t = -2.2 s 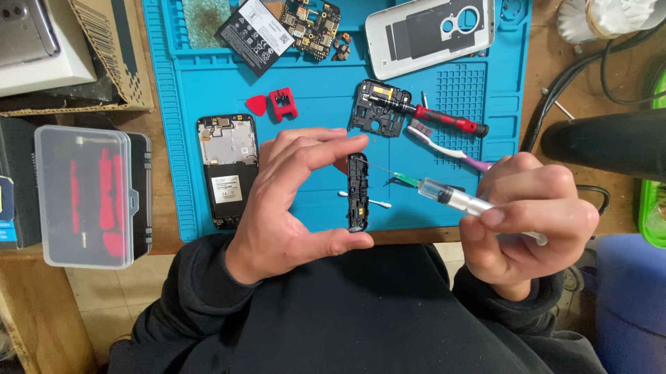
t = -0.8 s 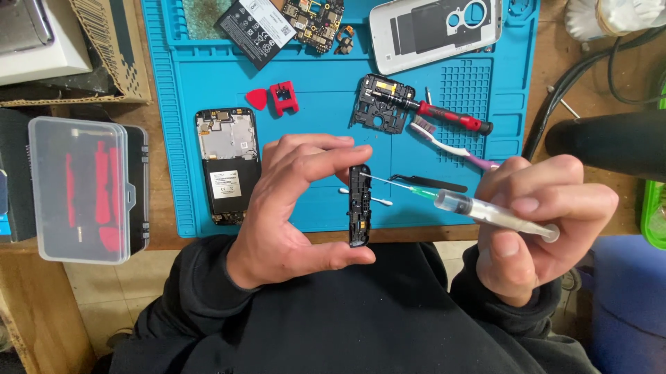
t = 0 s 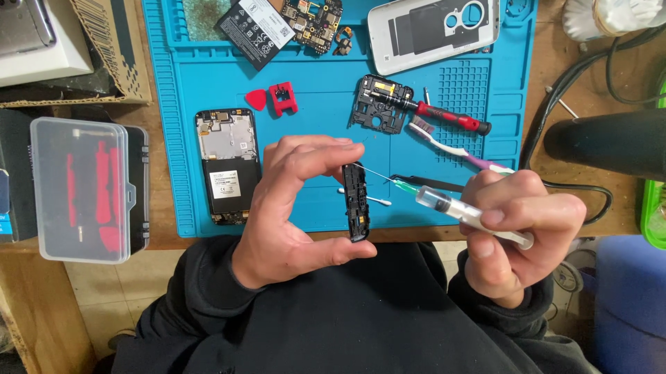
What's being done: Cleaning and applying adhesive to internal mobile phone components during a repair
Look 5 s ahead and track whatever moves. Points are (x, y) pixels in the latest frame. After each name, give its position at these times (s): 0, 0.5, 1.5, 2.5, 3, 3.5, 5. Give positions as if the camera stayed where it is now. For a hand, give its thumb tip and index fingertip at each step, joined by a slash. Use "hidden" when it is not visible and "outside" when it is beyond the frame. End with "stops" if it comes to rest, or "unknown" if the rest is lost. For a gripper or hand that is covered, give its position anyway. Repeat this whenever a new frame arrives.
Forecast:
clear syringe with green needle hub: (462, 212) (460, 218) (458, 220) (464, 230) (475, 229) (474, 238) (474, 251)
left hand: (372, 252)/(354, 156) (369, 244)/(351, 153) (370, 238)/(351, 150) (372, 249)/(354, 153) (369, 251)/(355, 153) (370, 251)/(352, 156) (365, 267)/(361, 166)
right hand: (482, 238)/(504, 220) (481, 243)/(490, 232) (477, 245)/(491, 235) (478, 255)/(495, 243) (490, 257)/(509, 245) (494, 266)/(522, 251) (503, 267)/(519, 253)

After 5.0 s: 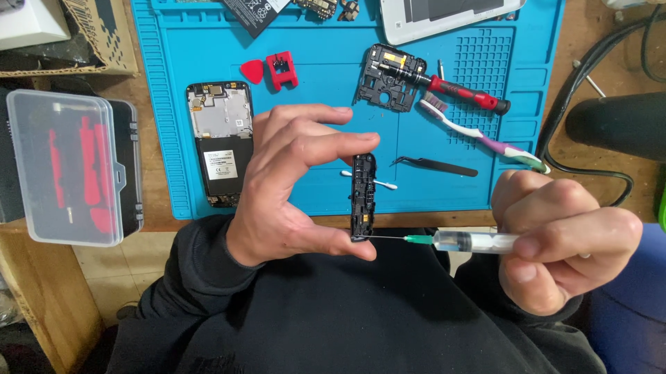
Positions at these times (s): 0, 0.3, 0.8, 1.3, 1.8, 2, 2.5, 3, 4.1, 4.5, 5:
narrow black plastic phone speaker module: (363, 196) (364, 198) (366, 201) (369, 201) (370, 204) (370, 203) (371, 204) (372, 202) (377, 202) (377, 201) (374, 190)
clear syringe with green needle hub: (489, 243) (496, 241) (494, 242) (492, 237) (498, 231) (501, 231) (505, 225) (510, 224) (502, 213) (509, 214) (518, 231)
left hand: (369, 259)/(368, 148) (372, 260)/(369, 149) (375, 261)/(372, 150) (379, 258)/(373, 154) (379, 261)/(376, 159) (379, 261)/(375, 157) (380, 262)/(377, 158) (380, 257)/(377, 156) (385, 255)/(384, 158) (384, 254)/(384, 155) (382, 245)/(378, 144)
right hand: (520, 262)/(540, 246) (535, 261)/(556, 245) (529, 262)/(552, 247) (527, 259)/(548, 243) (532, 250)/(555, 236) (535, 251)/(561, 236) (540, 246)/(564, 234) (540, 245)/(563, 235) (532, 230)/(544, 223) (536, 234)/(545, 226) (550, 255)/(562, 241)

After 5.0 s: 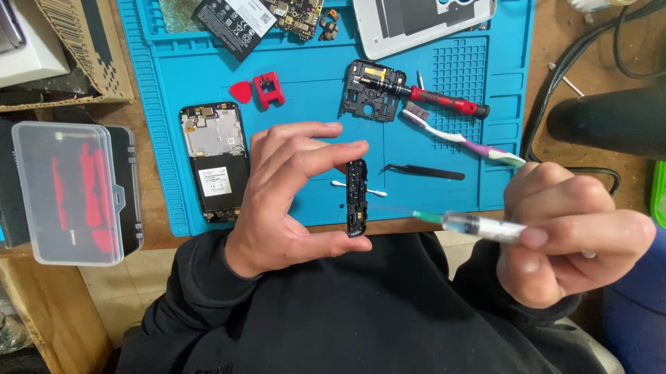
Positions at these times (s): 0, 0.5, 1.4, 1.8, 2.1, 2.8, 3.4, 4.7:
narrow black plastic phone speaker module: (357, 197) (356, 202) (354, 207) (354, 206) (355, 206) (355, 204) (345, 188) (349, 198)
clear syringe with green needle hub: (497, 230) (486, 224) (476, 240) (477, 237) (480, 236) (473, 243) (423, 201) (368, 210)
purple and white toothbrush: (464, 141) (464, 141) (464, 141) (464, 141) (464, 141) (464, 141) (464, 141) (408, 195)
left hand: (367, 249)/(358, 153) (365, 257)/(357, 158) (370, 254)/(359, 164) (367, 256)/(360, 163) (368, 258)/(359, 162) (366, 259)/(358, 159) (366, 234)/(341, 140) (375, 236)/(338, 160)
right hand: (528, 250)/(540, 237) (516, 244)/(522, 230) (509, 262)/(515, 248) (511, 260)/(521, 247) (515, 261)/(531, 247) (505, 262)/(511, 252) (417, 209)/(435, 209) (386, 213)/(378, 208)

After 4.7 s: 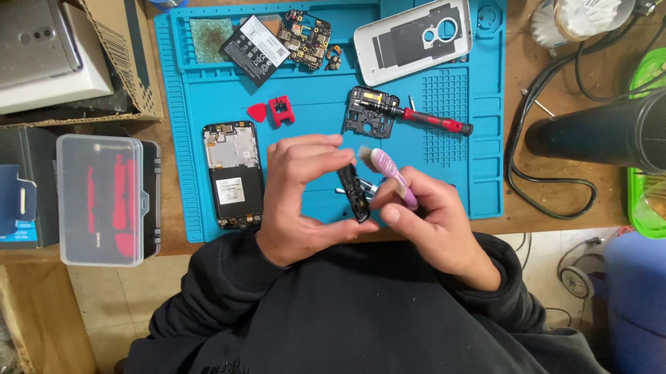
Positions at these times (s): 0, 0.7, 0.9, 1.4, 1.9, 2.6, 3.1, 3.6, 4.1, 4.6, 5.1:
narrow black plastic phone speaker module: (354, 192) (350, 189) (349, 197) (365, 210) (379, 222) (361, 210) (343, 202) (348, 203) (349, 207) (351, 200) (349, 201)
purple and white toothbrush: (405, 192) (394, 187) (402, 191) (421, 172) (409, 160) (406, 150) (422, 223) (410, 219) (423, 180) (419, 199) (420, 191)
left hand: (377, 226)/(345, 159) (374, 204)/(321, 179) (365, 218)/(339, 186) (349, 237)/(349, 207) (384, 266)/(371, 192) (380, 250)/(358, 170) (357, 255)/(344, 162) (358, 258)/(350, 168) (358, 256)/(353, 169) (360, 252)/(353, 166) (360, 249)/(350, 164)
right hand: (386, 208)/(379, 207) (359, 197)/(375, 184) (375, 188)/(385, 190) (387, 198)/(384, 193) (384, 186)/(379, 187) (393, 172)/(387, 168) (427, 229)/(429, 233) (406, 234)/(407, 219) (416, 189)/(422, 177) (409, 208)/(408, 197) (411, 196)/(415, 187)

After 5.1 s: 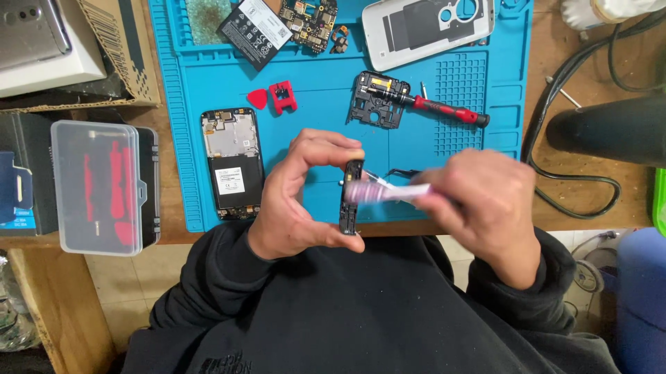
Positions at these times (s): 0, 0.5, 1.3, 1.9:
purple and white toothbrush: (427, 191) (423, 196) (440, 174) (419, 208)
right hand: (418, 195)/(422, 183) (413, 203)/(409, 188) (444, 181)/(429, 173) (417, 214)/(402, 202)

